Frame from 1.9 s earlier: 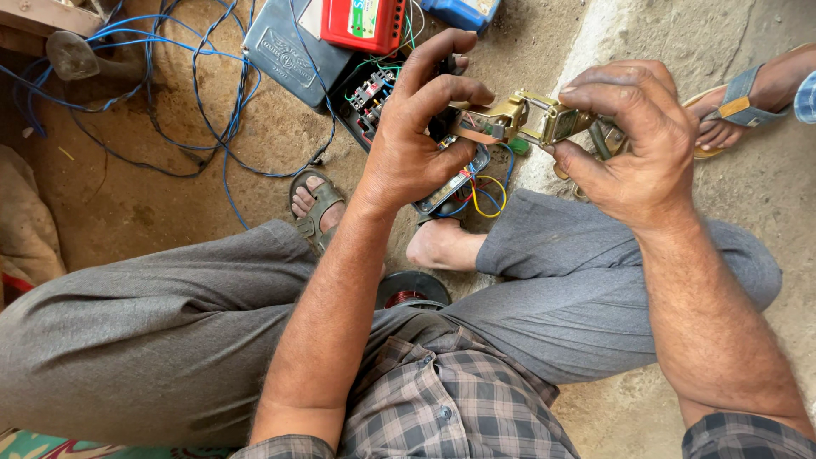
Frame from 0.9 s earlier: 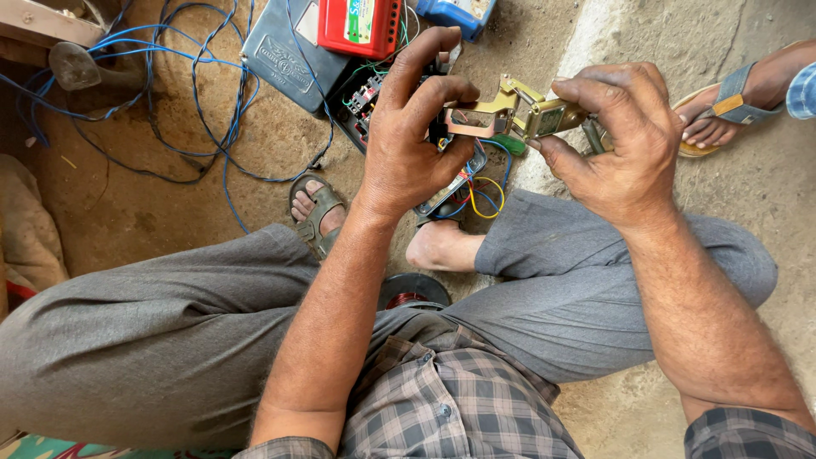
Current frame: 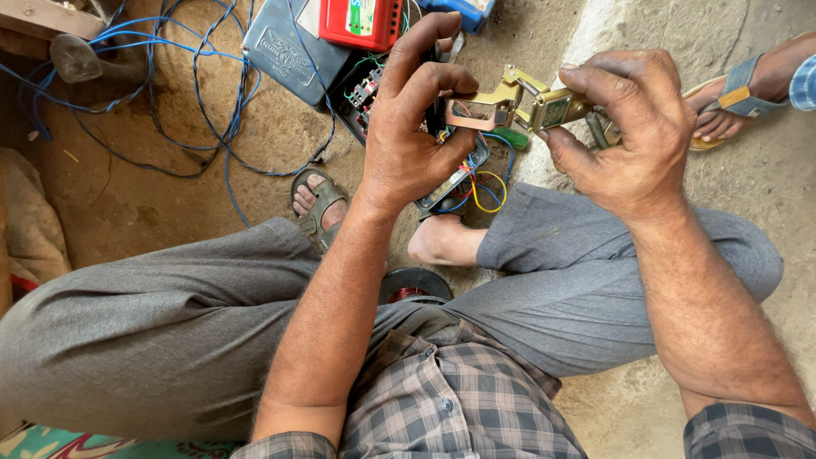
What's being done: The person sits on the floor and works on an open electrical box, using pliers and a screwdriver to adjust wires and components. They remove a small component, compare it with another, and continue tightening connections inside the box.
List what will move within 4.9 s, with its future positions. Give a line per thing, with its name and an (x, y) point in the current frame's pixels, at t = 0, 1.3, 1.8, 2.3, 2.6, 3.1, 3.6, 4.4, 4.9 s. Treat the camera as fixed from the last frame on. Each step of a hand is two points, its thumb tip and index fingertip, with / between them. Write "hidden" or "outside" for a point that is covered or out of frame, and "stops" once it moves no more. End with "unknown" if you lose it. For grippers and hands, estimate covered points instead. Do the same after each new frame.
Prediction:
brass hinged switch mechanism with black contact block: (513, 103) (521, 112) (519, 108) (511, 111) (508, 111) (517, 111) (512, 111) (514, 111) (510, 126)
left hand: (472, 123)/(467, 91) (490, 133)/(470, 96) (490, 135)/(466, 93) (491, 135)/(461, 77) (488, 141)/(434, 27) (465, 131)/(471, 78) (461, 127)/(488, 87) (461, 84)/(475, 65) (477, 104)/(488, 64)
right hand: (561, 132)/(575, 87) (566, 121)/(581, 81) (555, 131)/(577, 80) (553, 129)/(575, 75) (556, 130)/(575, 87) (567, 125)/(581, 91) (579, 114)/(567, 107) (579, 110)/(574, 98) (560, 120)/(566, 89)

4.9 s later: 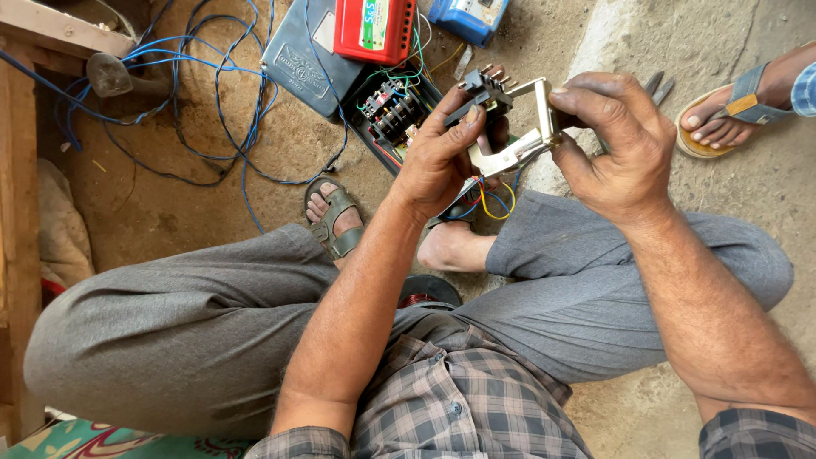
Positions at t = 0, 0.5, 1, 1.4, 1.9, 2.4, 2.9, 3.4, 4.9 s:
brass hinged switch mechanism with black contact block: (510, 134) (505, 135) (504, 142) (516, 125) (524, 114) (498, 93) (501, 90) (509, 100) (501, 108)
left hand: (478, 114)/(489, 78) (484, 126)/(487, 68) (477, 116)/(474, 68) (477, 125)/(470, 72) (488, 126)/(458, 53) (451, 98)/(424, 32) (450, 97)/(418, 32) (483, 115)/(453, 43) (484, 132)/(450, 51)
right hand: (557, 127)/(560, 98) (565, 165)/(557, 99) (549, 134)/(575, 116) (577, 111)/(607, 88) (589, 103)/(604, 52) (526, 152)/(546, 98) (526, 133)/(557, 97) (515, 141)/(554, 110) (509, 149)/(531, 99)

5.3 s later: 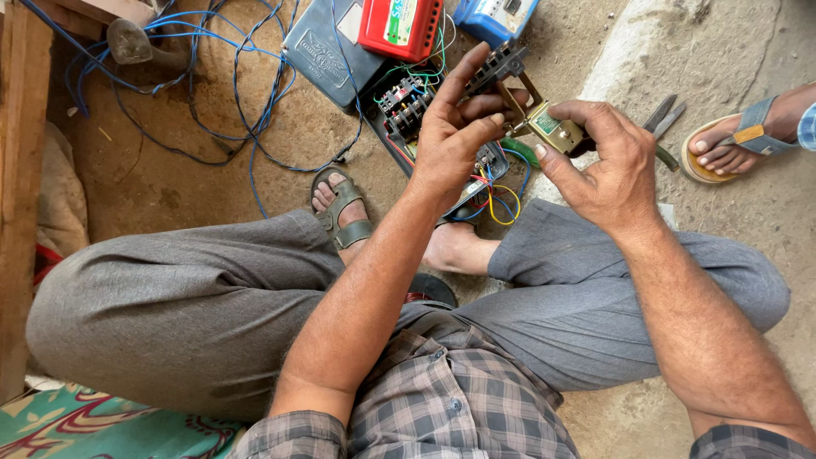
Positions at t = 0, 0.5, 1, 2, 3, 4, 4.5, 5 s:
brass hinged switch mechanism with black contact block: (529, 112) (531, 108) (526, 107) (545, 133) (545, 154) (531, 133) (542, 129) (539, 127)
left hand: (500, 125)/(480, 48) (494, 124)/(474, 49) (502, 130)/(480, 53) (518, 168)/(505, 108) (528, 180)/(513, 143) (504, 152)/(501, 114) (512, 154)/(512, 105) (504, 115)/(519, 108)
right hand: (540, 146)/(561, 117) (533, 161)/(564, 88) (527, 159)/(552, 117) (587, 137)/(593, 129) (594, 140)/(573, 132) (569, 171)/(576, 106) (574, 155)/(591, 102) (565, 155)/(572, 95)

